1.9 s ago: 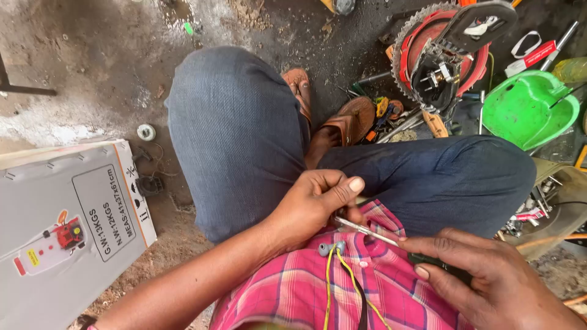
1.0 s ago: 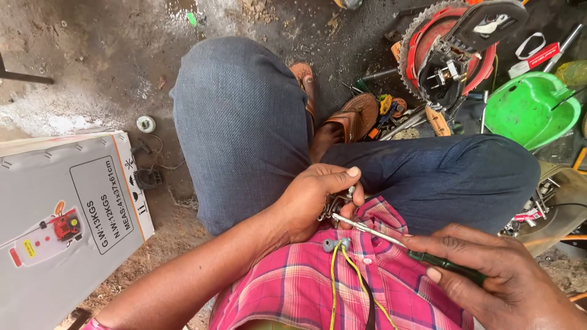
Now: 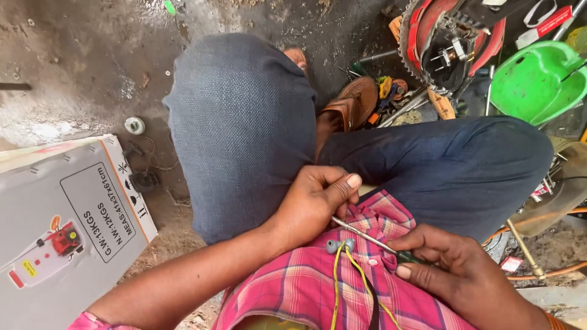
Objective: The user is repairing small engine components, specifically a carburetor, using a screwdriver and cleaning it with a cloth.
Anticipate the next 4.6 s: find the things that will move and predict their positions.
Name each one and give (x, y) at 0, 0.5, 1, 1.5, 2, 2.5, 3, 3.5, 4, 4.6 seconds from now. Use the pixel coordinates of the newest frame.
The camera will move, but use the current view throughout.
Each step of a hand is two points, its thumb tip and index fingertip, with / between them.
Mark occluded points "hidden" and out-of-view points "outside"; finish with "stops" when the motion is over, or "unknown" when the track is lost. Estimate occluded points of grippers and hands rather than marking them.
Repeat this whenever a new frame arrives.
green-handled screwdriver: (396, 253) (392, 256) (405, 248) (416, 233) (412, 232) (412, 235) (412, 233) (414, 230) (424, 240) (426, 233)
small metal carburetor body: (336, 210) (336, 209) (336, 207) (336, 196) (336, 192) (336, 194) (338, 191) (338, 193) (337, 194) (338, 198)
left hand: (358, 178)/(353, 204) (357, 181)/(353, 206) (356, 173)/(356, 198) (351, 162)/(348, 178) (349, 160)/(344, 177) (351, 161)/(347, 181) (352, 157)/(352, 174) (351, 158)/(351, 175) (346, 151)/(350, 184) (347, 153)/(353, 188)
right hand: (401, 271)/(388, 250) (398, 276)/(386, 255) (419, 278)/(404, 245) (462, 267)/(484, 219) (458, 260)/(468, 218) (465, 258)/(473, 228) (460, 257)/(464, 226) (456, 259)/(478, 225) (460, 260)/(478, 253) (456, 255)/(475, 250)

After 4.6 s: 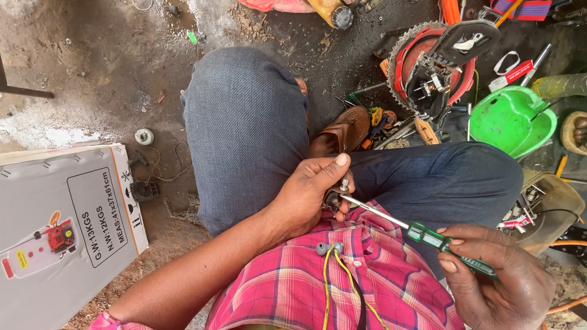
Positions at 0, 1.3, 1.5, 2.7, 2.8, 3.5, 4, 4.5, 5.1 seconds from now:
green-handled screwdriver: (415, 231) (392, 255) (390, 254) (396, 222) (383, 222) (402, 211) (381, 214) (382, 214) (397, 219)
small metal carburetor body: (335, 197) (335, 217) (334, 214) (294, 180) (295, 182) (298, 181) (303, 186) stops
left hand: (344, 156)/(349, 189) (349, 186)/(338, 210) (349, 187)/(337, 210) (300, 153)/(299, 177) (303, 150)/(301, 175) (314, 152)/(306, 169) (321, 155)/(314, 173) (322, 154)/(319, 175) (319, 157)/(315, 178)
right hand: (442, 251)/(459, 245) (403, 276)/(387, 244) (403, 276)/(386, 246) (427, 241)/(427, 219) (405, 245)/(396, 224) (450, 243)/(463, 199) (419, 246)/(422, 200) (418, 261)/(423, 206) (440, 259)/(451, 207)

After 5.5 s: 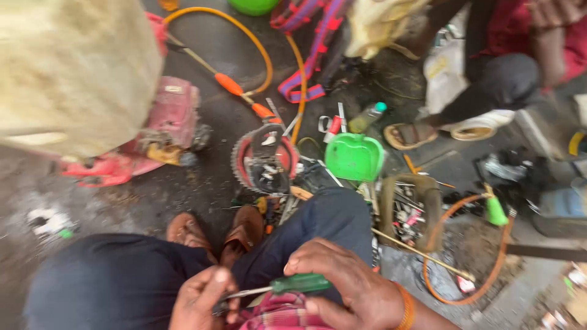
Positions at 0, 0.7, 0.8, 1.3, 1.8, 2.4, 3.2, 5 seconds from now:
green-handled screwdriver: (277, 286) (318, 242) (301, 230) hidden hidden (177, 201) stops
small metal carburetor body: (221, 304) (223, 289) (210, 283) (161, 194) (194, 206) (224, 200) (226, 198) hidden
dark carburetor throttle valve cap: hidden (223, 287) (209, 282) (160, 192) (195, 204) (226, 196) (229, 196) (293, 170)
left hand: (225, 272)/(231, 289) (213, 247)/(230, 270) (194, 241)/(219, 261) (115, 156)/(162, 163) (156, 169)/(195, 160) (174, 166)/(224, 158) (195, 166)/(235, 187) (147, 317)/outside
right hand: (307, 304)/(292, 266) (366, 226)/(362, 213) (335, 214)/(333, 202) (235, 215)/(234, 211) (244, 202)/(242, 198) (227, 214)/(224, 178) (228, 209)/(223, 189) (290, 178)/(294, 164)

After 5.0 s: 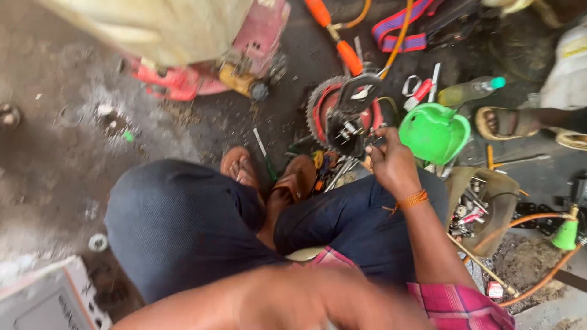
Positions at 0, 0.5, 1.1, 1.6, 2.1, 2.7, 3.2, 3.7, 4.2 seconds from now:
small metal carburetor body: hidden hidden (314, 246) (328, 193) (354, 152) (354, 144) (364, 148) (400, 146) (397, 145)
dark carburetor throttle valve cap: (376, 142) (360, 147) hidden hidden hidden hidden hidden hidden hidden
left hand: outside outside (281, 212)/(371, 180) (309, 154)/(354, 140) (339, 159)/(352, 129) (348, 152)/(346, 124) (361, 154)/(358, 128) (403, 159)/(395, 135) (407, 158)/(399, 135)
right hand: (370, 150)/(379, 135) (354, 154)/(363, 140) (362, 149)/(373, 136) (341, 214)/(372, 181) (346, 175)/(378, 139) (436, 180)/(444, 170) (427, 178)/(432, 172) (383, 179)/(368, 171) (349, 188)/(342, 177)

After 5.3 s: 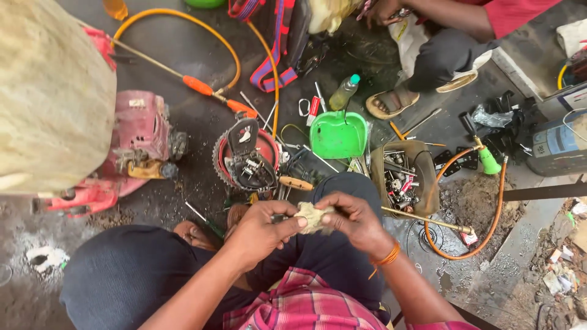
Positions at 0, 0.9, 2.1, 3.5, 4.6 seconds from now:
small metal carburetor body: (301, 220) (298, 218) (309, 233) hidden (303, 252)
dirty beige cloth rag: (314, 217) (339, 204) (330, 232) (336, 266) (308, 235)
left hand: (305, 223)/(302, 227) (291, 219)/(308, 201) (319, 243)/(308, 218) (322, 257)/(330, 227) (301, 221)/(313, 222)
right hand: (326, 219)/(321, 210) (358, 204)/(353, 196) (317, 234)/(320, 231) (331, 233)/(325, 233) (330, 259)/(314, 251)

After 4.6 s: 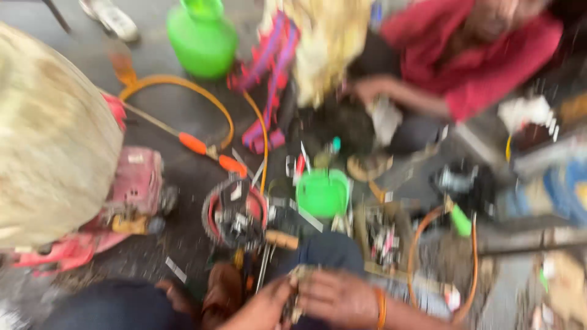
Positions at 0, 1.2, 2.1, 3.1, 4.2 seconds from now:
small metal carburetor body: (292, 303) (280, 277) (279, 242) (288, 257) (190, 195)
dirty beige cloth rag: (299, 280) (292, 275) (320, 268) (310, 248) hidden
left hand: (291, 270)/(301, 272) (283, 257)/(285, 253) (285, 259)/(286, 232) (279, 254)/(292, 237) (170, 192)/(186, 180)
right hand: (319, 308)/(304, 299) (287, 280)/(289, 265) (332, 247)/(325, 241) (298, 269)/(287, 241) (271, 268)/(266, 263)

